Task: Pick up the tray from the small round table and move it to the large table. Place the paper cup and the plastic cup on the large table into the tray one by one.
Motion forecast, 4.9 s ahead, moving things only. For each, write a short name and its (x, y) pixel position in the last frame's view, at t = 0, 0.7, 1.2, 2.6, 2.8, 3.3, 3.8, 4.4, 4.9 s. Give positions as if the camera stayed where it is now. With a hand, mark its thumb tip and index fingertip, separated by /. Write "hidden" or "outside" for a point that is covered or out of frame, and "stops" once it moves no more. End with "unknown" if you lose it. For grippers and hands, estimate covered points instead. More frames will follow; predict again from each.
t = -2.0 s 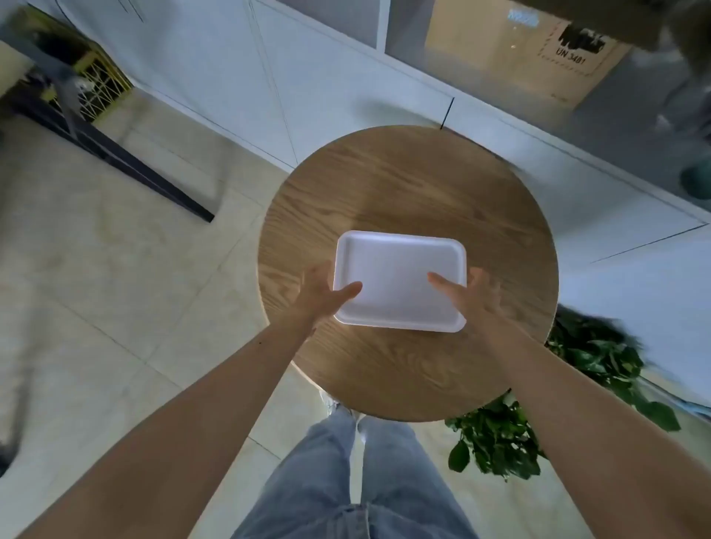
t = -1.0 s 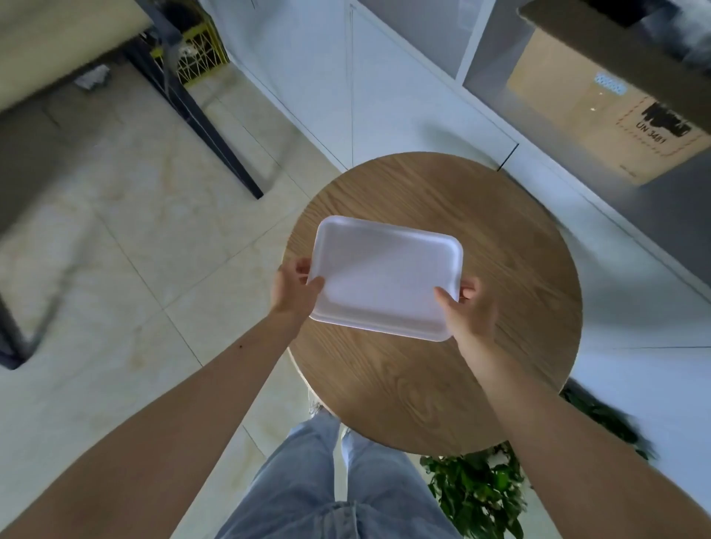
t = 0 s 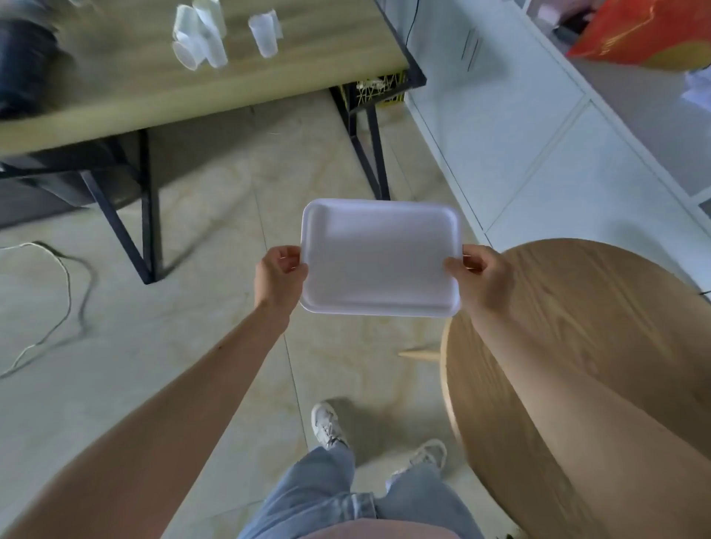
white rectangular tray: (381, 258) (283, 178) (265, 129) (216, 1) outside outside outside outside outside
white paper cup: (210, 16) (210, 16) (210, 16) (210, 16) (210, 16) (210, 16) (210, 16) (211, 13) outside
left hand: (301, 268)/(302, 253) (209, 197)/(207, 184) (200, 149)/(196, 139) (164, 16)/(160, 10) (153, 4)/outside outside outside outside outside
right hand: (450, 264)/(453, 255) (347, 172)/(347, 163) (324, 118)/(325, 112) outside outside outside outside (216, 0)/(220, 5) outside

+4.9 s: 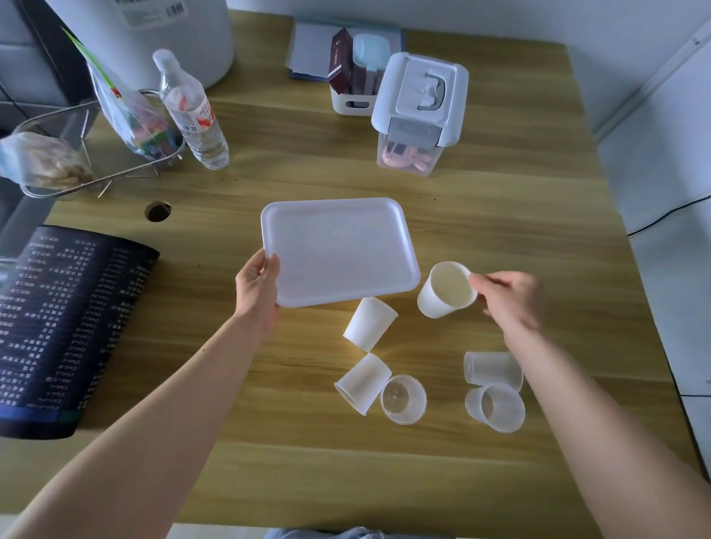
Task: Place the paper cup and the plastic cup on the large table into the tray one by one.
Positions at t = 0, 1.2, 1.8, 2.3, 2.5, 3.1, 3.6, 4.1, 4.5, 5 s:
white rectangular tray: (339, 251) (373, 262) (330, 251) (312, 251) (316, 250) (364, 272) (360, 268) (333, 266) (323, 272) (328, 263)
white paper cup: (447, 290) (337, 224) (294, 222) (275, 224) (281, 222) (328, 238) (322, 233) (289, 236) (279, 243) (284, 233)
white paper cup: (370, 323) (370, 323) (370, 323) (373, 313) (389, 300) (381, 225) (370, 218) (334, 221) (323, 227) (330, 217)
clear plastic cup: (363, 383) (363, 383) (363, 383) (363, 383) (363, 383) (363, 383) (363, 383) (363, 383) (358, 384) (374, 334)
left hand: (278, 258)/(291, 258) (326, 294)/(327, 263) (288, 289)/(286, 261) (272, 288)/(270, 262) (277, 286)/(276, 260) (313, 305)/(316, 277) (311, 301)/(314, 271) (283, 303)/(285, 276) (274, 310)/(275, 284) (280, 300)/(281, 272)
right hand: (472, 276)/(475, 288) (363, 198)/(366, 221) (393, 292)/(393, 298) (394, 303)/(392, 312) (411, 283)/(409, 294) (384, 236)/(389, 245) (387, 244)/(400, 223) (352, 383)/(376, 352) (342, 394)/(364, 349) (384, 326)/(385, 310)

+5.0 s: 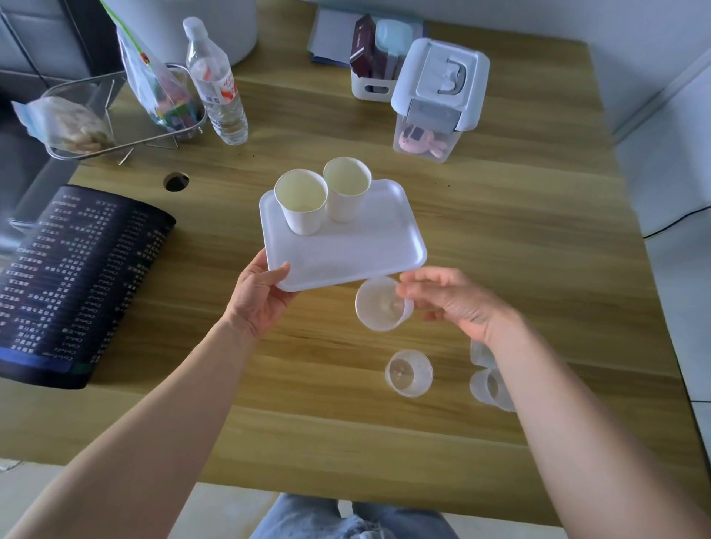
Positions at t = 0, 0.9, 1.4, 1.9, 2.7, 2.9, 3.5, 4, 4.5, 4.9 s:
white rectangular tray: (342, 235) (365, 244) (355, 241) (358, 242) (392, 254) (403, 255) (456, 256) (466, 257) (459, 249) (469, 257)
white paper cup: (301, 201) (326, 210) (318, 208) (324, 211) (362, 217) (372, 216) (433, 213) (443, 215) (435, 205) (445, 211)
white paper cup: (347, 188) (373, 199) (363, 198) (367, 201) (407, 211) (419, 211) (483, 214) (494, 217) (487, 208) (500, 213)
clear plastic cup: (384, 303) (416, 206) (403, 203) (405, 208) (449, 218) (461, 221) (516, 229) (525, 233) (518, 223) (537, 229)
clear plastic cup: (409, 372) (409, 372) (409, 372) (415, 373) (368, 262) (377, 262) (429, 257) (442, 257) (435, 249) (443, 257)
clear plastic cup: (484, 353) (484, 353) (484, 353) (484, 353) (484, 353) (484, 353) (484, 353) (542, 343) (585, 289) (546, 261)
left hand: (293, 268)/(295, 241) (312, 278)/(314, 250) (306, 275)/(308, 249) (310, 273)/(313, 250) (336, 275)/(345, 257) (345, 276)/(353, 256) (401, 268)/(408, 250) (414, 268)/(421, 248) (405, 260)/(413, 240) (412, 267)/(421, 249)
right hand: (397, 291)/(397, 282) (428, 206)/(424, 224) (413, 282)/(418, 294) (410, 355)/(416, 356) (394, 250)/(394, 270) (401, 249)/(403, 274) (520, 328)/(531, 335) (531, 342)/(531, 352) (551, 283)/(552, 290) (497, 279)/(505, 283)

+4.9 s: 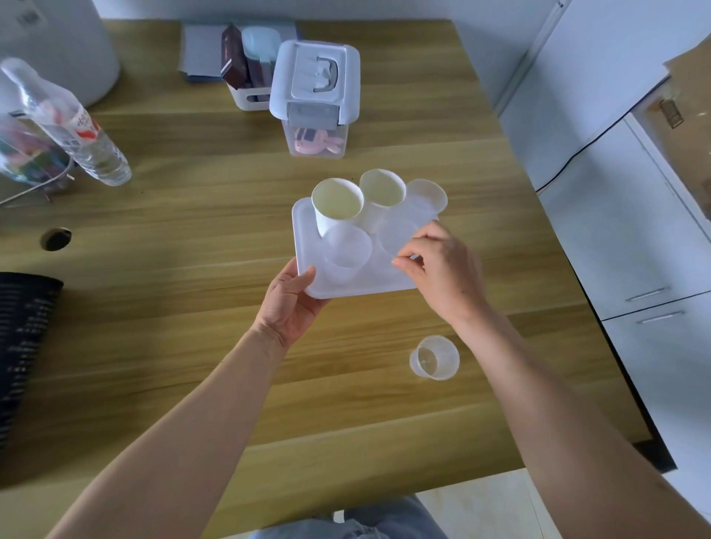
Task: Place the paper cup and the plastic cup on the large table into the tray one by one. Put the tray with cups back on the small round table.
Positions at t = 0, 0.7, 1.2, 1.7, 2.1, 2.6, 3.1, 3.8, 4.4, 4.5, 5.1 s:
white rectangular tray: (371, 244) (371, 257) (373, 256) (382, 261) (388, 260) (389, 252) (400, 243) (478, 323) outside outside outside
white paper cup: (337, 206) (337, 221) (337, 219) (346, 221) (351, 218) (351, 208) (359, 196) (457, 247) (680, 488) outside outside
white paper cup: (380, 198) (377, 212) (379, 211) (390, 213) (396, 209) (397, 201) (407, 190) (519, 267) outside outside outside
clear plastic cup: (422, 203) (417, 216) (419, 217) (432, 220) (440, 218) (442, 208) (453, 199) (575, 304) outside outside hidden
clear plastic cup: (345, 251) (346, 263) (347, 264) (353, 267) (357, 265) (356, 257) (365, 244) (438, 306) outside outside outside
clear plastic cup: (398, 239) (401, 262) (406, 263) (416, 269) (419, 266) (419, 255) (435, 240) outside hidden hidden hidden
clear plastic cup: (434, 358) (432, 357) (446, 338) (454, 262) (450, 257) (452, 249) (463, 241) (556, 341) outside outside outside
left hand: (319, 268)/(325, 248) (323, 281)/(328, 261) (324, 280)/(328, 259) (327, 282)/(334, 260) (330, 280)/(338, 258) (330, 271)/(338, 251) (338, 267)/(343, 242) (395, 325)/(417, 290) outside/(583, 477) outside/(617, 531) outside
right hand: (397, 259)/(405, 262) (438, 342)/(443, 337) (462, 325)/(463, 327) (480, 257)/(480, 270) (484, 242)/(478, 269) (456, 283)/(448, 282) (469, 277)/(458, 271) (545, 399)/(532, 384) outside outside outside

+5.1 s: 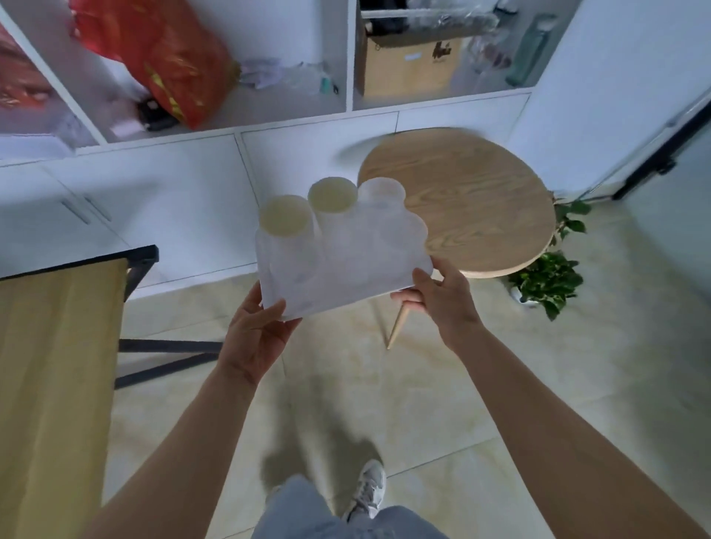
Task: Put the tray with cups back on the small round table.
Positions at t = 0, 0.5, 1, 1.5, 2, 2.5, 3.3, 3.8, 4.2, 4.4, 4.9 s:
white rectangular tray: (343, 260) (444, 213) (500, 169) (542, 155) (517, 159) (480, 159) (445, 173) (446, 173) (447, 172) (447, 170) (444, 163)
white paper cup: (288, 224) (407, 174) (471, 134) (510, 128) (486, 142) (452, 153) (421, 172) (422, 171) (424, 169) (423, 166) (421, 153)
white paper cup: (333, 206) (449, 167) (510, 131) (543, 119) (509, 129) (466, 137) (433, 156) (434, 155) (435, 154) (436, 152) (438, 144)
clear plastic cup: (380, 200) (491, 172) (548, 137) (579, 119) (537, 125) (485, 128) (450, 146) (451, 146) (453, 145) (455, 144) (458, 140)
clear plastic cup: (300, 268) (408, 215) (466, 169) (512, 159) (495, 168) (467, 174) (439, 189) (440, 188) (440, 186) (439, 184) (430, 173)
clear plastic cup: (352, 248) (455, 210) (510, 168) (550, 152) (523, 155) (484, 157) (453, 173) (454, 172) (455, 172) (454, 171) (451, 165)
clear plastic cup: (401, 237) (502, 206) (554, 169) (589, 146) (551, 147) (503, 143) (468, 158) stops
left hand: (288, 305)/(287, 271) (394, 243)/(393, 215) (451, 189)/(455, 167) (509, 178)/(493, 157) (497, 188)/(477, 168) (477, 195)/(451, 177) (447, 206)/(428, 189) (446, 204)/(431, 192) (443, 204)/(434, 186) (441, 202)/(436, 181) (429, 188)/(429, 167)
right hand: (415, 273)/(410, 261) (506, 241)/(504, 230) (553, 200)/(549, 196) (591, 172)/(585, 169) (559, 166)/(553, 163) (517, 157)/(509, 153) (478, 170)/(471, 169) (478, 170)/(475, 168) (482, 170)/(481, 172) stops

